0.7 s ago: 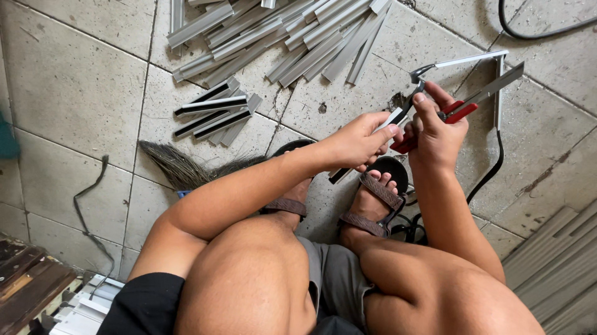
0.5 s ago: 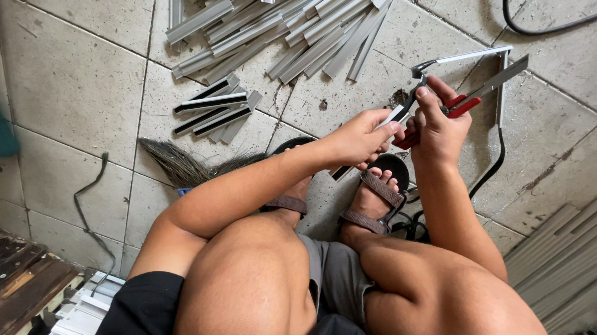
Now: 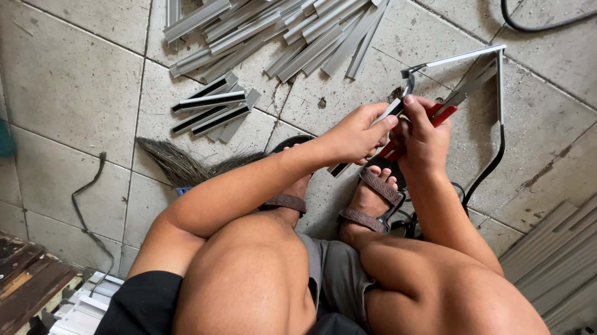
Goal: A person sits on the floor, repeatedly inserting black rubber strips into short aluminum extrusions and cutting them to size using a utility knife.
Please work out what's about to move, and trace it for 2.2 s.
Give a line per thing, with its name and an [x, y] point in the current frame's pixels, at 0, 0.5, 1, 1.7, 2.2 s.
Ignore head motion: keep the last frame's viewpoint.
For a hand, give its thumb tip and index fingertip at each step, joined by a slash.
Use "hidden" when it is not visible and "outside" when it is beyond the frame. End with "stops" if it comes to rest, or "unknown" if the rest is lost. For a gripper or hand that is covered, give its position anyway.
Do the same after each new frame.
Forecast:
red utility knife: [442, 113] [444, 113] [444, 116] [400, 154] [392, 148]
short aluminum extrusion: [370, 135] [369, 134] [370, 134] [351, 134] [353, 138]
long black rubber strip: [496, 160] [497, 161] [497, 161] [505, 158] [512, 152]
aluminum extrusion with rubber insert: [465, 56] [467, 57] [467, 59] [463, 68] [466, 72]
left hand: [394, 115]/[398, 129] [392, 115]/[395, 129] [390, 116]/[394, 130] [369, 129]/[371, 137] [374, 141]/[375, 150]
right hand: [410, 98]/[408, 100] [408, 98]/[404, 102] [404, 101]/[406, 104] [372, 158]/[373, 136] [390, 155]/[378, 145]

